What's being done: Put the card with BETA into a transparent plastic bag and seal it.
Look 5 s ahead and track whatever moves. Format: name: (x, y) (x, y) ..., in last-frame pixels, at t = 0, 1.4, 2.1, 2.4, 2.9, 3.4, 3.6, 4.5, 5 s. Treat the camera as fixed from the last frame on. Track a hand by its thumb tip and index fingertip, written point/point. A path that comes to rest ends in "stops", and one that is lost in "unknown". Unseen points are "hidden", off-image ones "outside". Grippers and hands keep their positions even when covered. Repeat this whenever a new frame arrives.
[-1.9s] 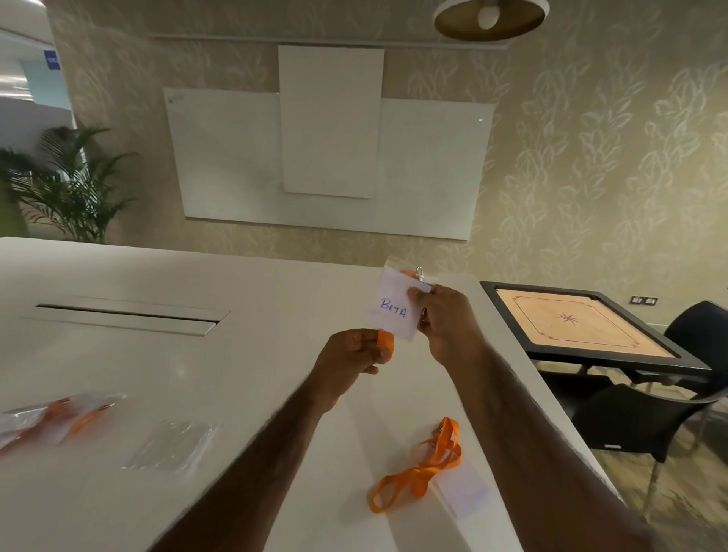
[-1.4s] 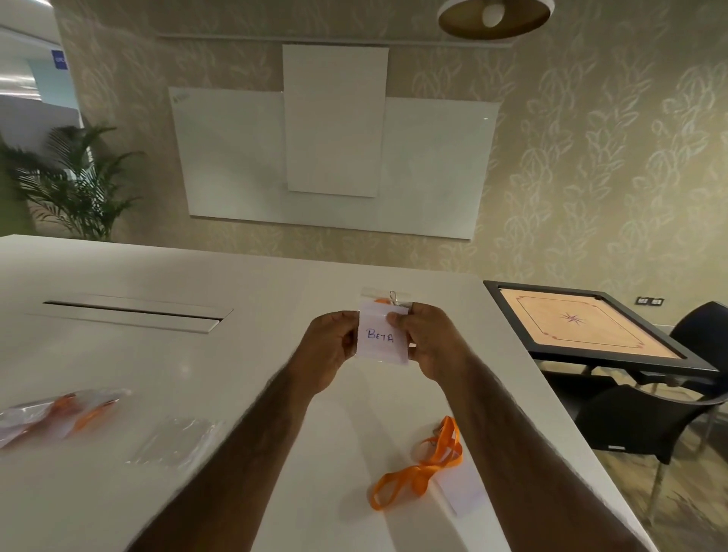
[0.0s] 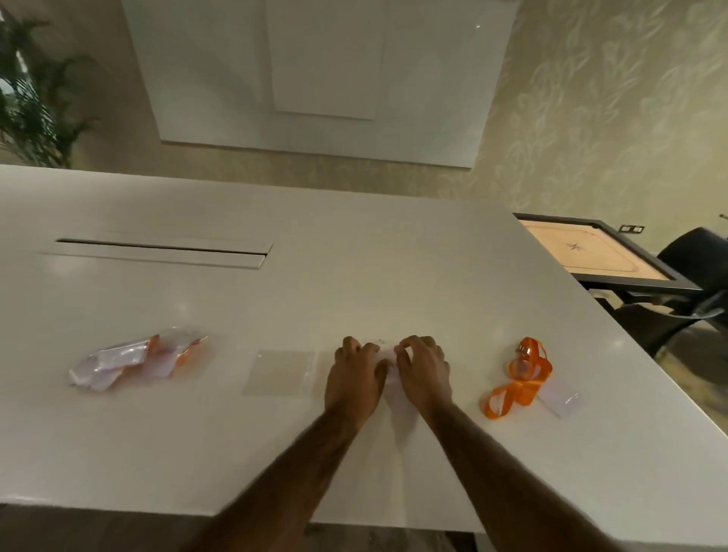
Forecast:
transparent plastic bag: (282, 373) (298, 372) (307, 298) (346, 297) (367, 279) (355, 283) (351, 285) (346, 297) (348, 298)
left hand: (384, 358)/(377, 348) (287, 365)/(285, 342) (313, 299)/(307, 315) (339, 302)/(328, 316) (390, 307)/(357, 253) (366, 301)/(355, 264) (361, 302)/(350, 265) (362, 318)/(349, 275) (361, 318)/(348, 281)
right hand: (401, 349)/(400, 348) (308, 358)/(300, 357) (328, 305)/(318, 312) (362, 289)/(359, 286) (381, 275)/(377, 280) (363, 268)/(363, 279) (388, 280)/(376, 285) (395, 371)/(371, 342) (387, 362)/(390, 345)

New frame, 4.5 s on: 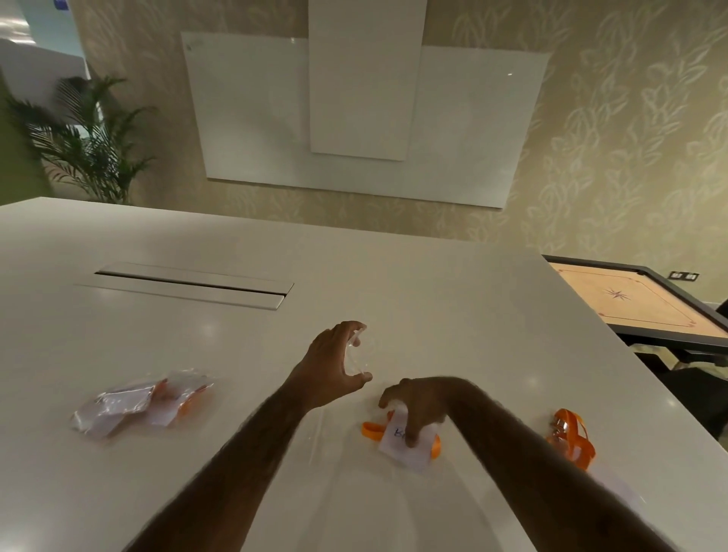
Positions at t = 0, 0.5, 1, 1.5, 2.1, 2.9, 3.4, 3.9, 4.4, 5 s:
BETA card with orange lanyard: (407, 438) (406, 427) (397, 450) (405, 396) (400, 290) (402, 291) (382, 332) (386, 337) (398, 344) (400, 335)
transparent plastic bag: (357, 354) (359, 354) (360, 356) (354, 352) (365, 347) (367, 338) (368, 335) (370, 337) (383, 341) (392, 328)
left hand: (373, 378)/(363, 328) (372, 378)/(361, 335) (374, 379)/(362, 336) (365, 371)/(355, 331) (382, 371)/(367, 327) (385, 360)/(369, 321) (376, 354)/(367, 315) (389, 368)/(369, 283) (407, 385)/(389, 280) (392, 317)/(375, 301)
right hand: (407, 441)/(383, 403) (399, 430)/(403, 410) (392, 453)/(379, 422) (397, 401)/(395, 385) (395, 289)/(400, 285) (398, 287)/(404, 286) (379, 331)/(386, 322) (381, 328)/(389, 325) (388, 336)/(392, 329) (393, 322)/(398, 317)

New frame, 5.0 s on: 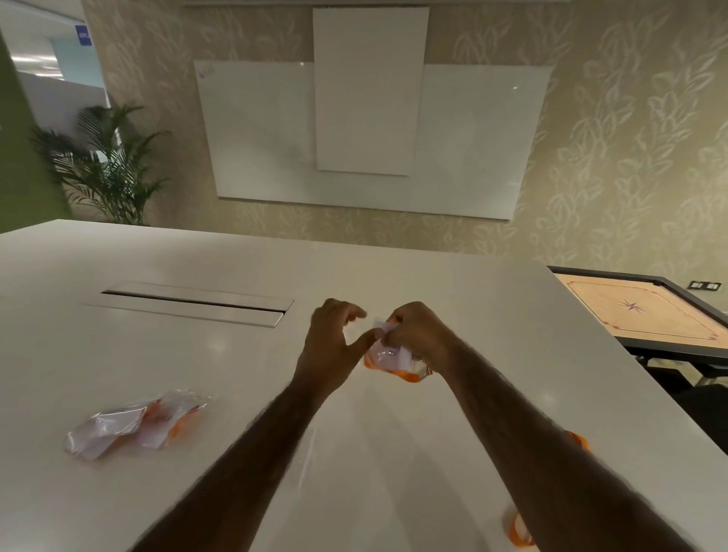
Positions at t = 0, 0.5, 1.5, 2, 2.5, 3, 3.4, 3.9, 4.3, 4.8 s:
BETA card with orange lanyard: (391, 354) (394, 374) (384, 364) (379, 353) (384, 351) (382, 343) (378, 341) (383, 341) (372, 364) (378, 360)
transparent plastic bag: (382, 347) (385, 366) (376, 363) (376, 353) (382, 351) (381, 343) (378, 341) (383, 341) (372, 364) (378, 360)
left hand: (381, 336)/(365, 319) (371, 338)/(365, 347) (395, 398)/(380, 341) (396, 384)/(379, 319) (411, 388)/(382, 295) (395, 373)/(383, 330) (387, 364)/(375, 334) (401, 365)/(396, 332) (380, 360)/(374, 356) (382, 349)/(387, 341)
right hand: (384, 341)/(389, 336) (389, 350)/(391, 351) (379, 349)/(378, 345) (379, 339)/(379, 332) (387, 335)/(387, 332) (385, 331)/(388, 326) (392, 337)/(382, 339) (396, 335)/(392, 336) (391, 345)/(375, 342) (396, 337)/(383, 339)

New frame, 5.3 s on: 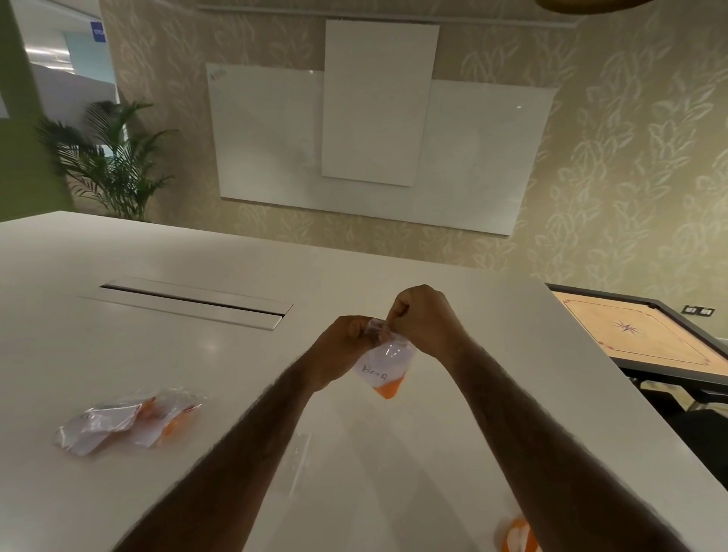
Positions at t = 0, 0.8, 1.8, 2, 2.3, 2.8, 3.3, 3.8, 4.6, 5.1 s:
BETA card with orange lanyard: (383, 364) (374, 314) (384, 335) (385, 331) (384, 341) (378, 340) (377, 350) (382, 357) (384, 354) (380, 352)
transparent plastic bag: (383, 362) (374, 311) (384, 331) (385, 327) (384, 338) (378, 337) (377, 346) (382, 353) (385, 348) (380, 346)
left hand: (388, 330)/(396, 338) (378, 311)/(373, 295) (386, 309)/(391, 309) (384, 306)/(390, 306) (387, 307)/(396, 307) (377, 301)/(389, 305) (380, 303)/(386, 307) (383, 308)/(384, 321) (386, 310)/(385, 314) (387, 310)/(377, 319)
right hand: (381, 321)/(392, 328) (383, 345)/(396, 339) (393, 303)/(391, 303) (392, 297)/(387, 302) (403, 299)/(393, 298) (387, 308)/(398, 297) (389, 312)/(403, 320) (394, 311)/(399, 322) (400, 309)/(405, 319) (405, 313)/(407, 320)

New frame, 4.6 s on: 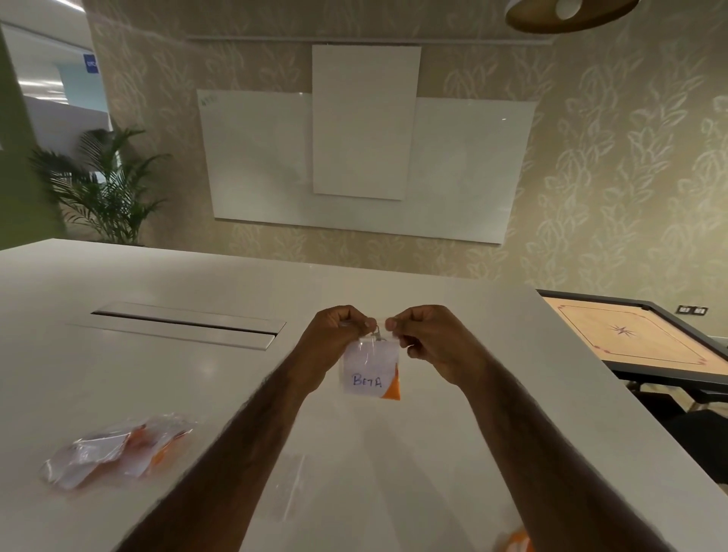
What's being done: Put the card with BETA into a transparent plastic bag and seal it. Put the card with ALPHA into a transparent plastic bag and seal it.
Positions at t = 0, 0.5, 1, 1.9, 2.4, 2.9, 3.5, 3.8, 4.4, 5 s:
BETA card with orange lanyard: (371, 370) (367, 368) (380, 376) (378, 375) (314, 394) (149, 451) (111, 481) (119, 489) (119, 465) (119, 465)
transparent plastic bag: (371, 364) (367, 362) (380, 370) (377, 367) (315, 386) (153, 443) (118, 470) (128, 474) (122, 458) (122, 458)
ALPHA card with orange lanyard: (518, 542) (518, 542) (518, 542) (518, 542) (518, 542) (518, 542) (518, 542) (518, 542) (518, 542) outside
left hand: (373, 325)/(372, 330) (374, 325)/(365, 335) (376, 335)/(380, 339) (338, 335)/(346, 345) (293, 352)/(294, 360) (129, 402)/(126, 412) (93, 425)/(91, 434) (108, 413)/(105, 417) (338, 432)/(342, 409) (618, 537)/(557, 487)
right hand: (387, 324)/(392, 334) (392, 328)/(394, 335) (391, 328)/(395, 336) (400, 328)/(400, 338) (343, 351)/(341, 360) (186, 421)/(187, 418) (149, 443)/(152, 443) (163, 434)/(168, 434) (358, 433)/(352, 440) (618, 503)/(610, 489)

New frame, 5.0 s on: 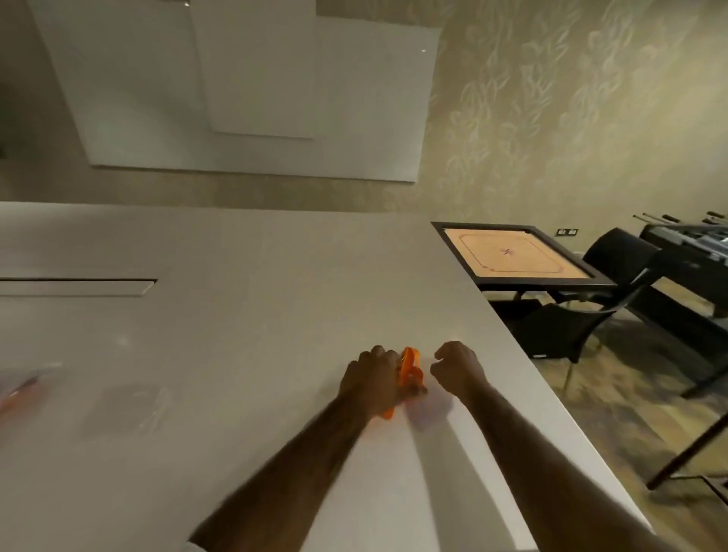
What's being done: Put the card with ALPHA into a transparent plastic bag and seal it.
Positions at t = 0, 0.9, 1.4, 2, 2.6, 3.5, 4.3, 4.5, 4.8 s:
ALPHA card with orange lanyard: (423, 398) (405, 379) (371, 345) (369, 287) (361, 265) (363, 262) (361, 232) (371, 227) (383, 233)
left hand: (428, 389)/(397, 366) (377, 303)/(371, 317) (329, 252)/(343, 265) (370, 302)/(365, 284) (357, 268)/(354, 257) (347, 243)/(353, 236) (367, 255)/(369, 250) (372, 266)/(376, 273) (348, 281)/(360, 279)
right hand: (441, 369)/(439, 361) (368, 377)/(384, 356) (375, 322)/(381, 326) (385, 273)/(371, 266) (368, 250)/(365, 250) (366, 246)/(359, 245) (379, 224)/(372, 220) (387, 221)/(381, 216) (387, 229)/(382, 225)

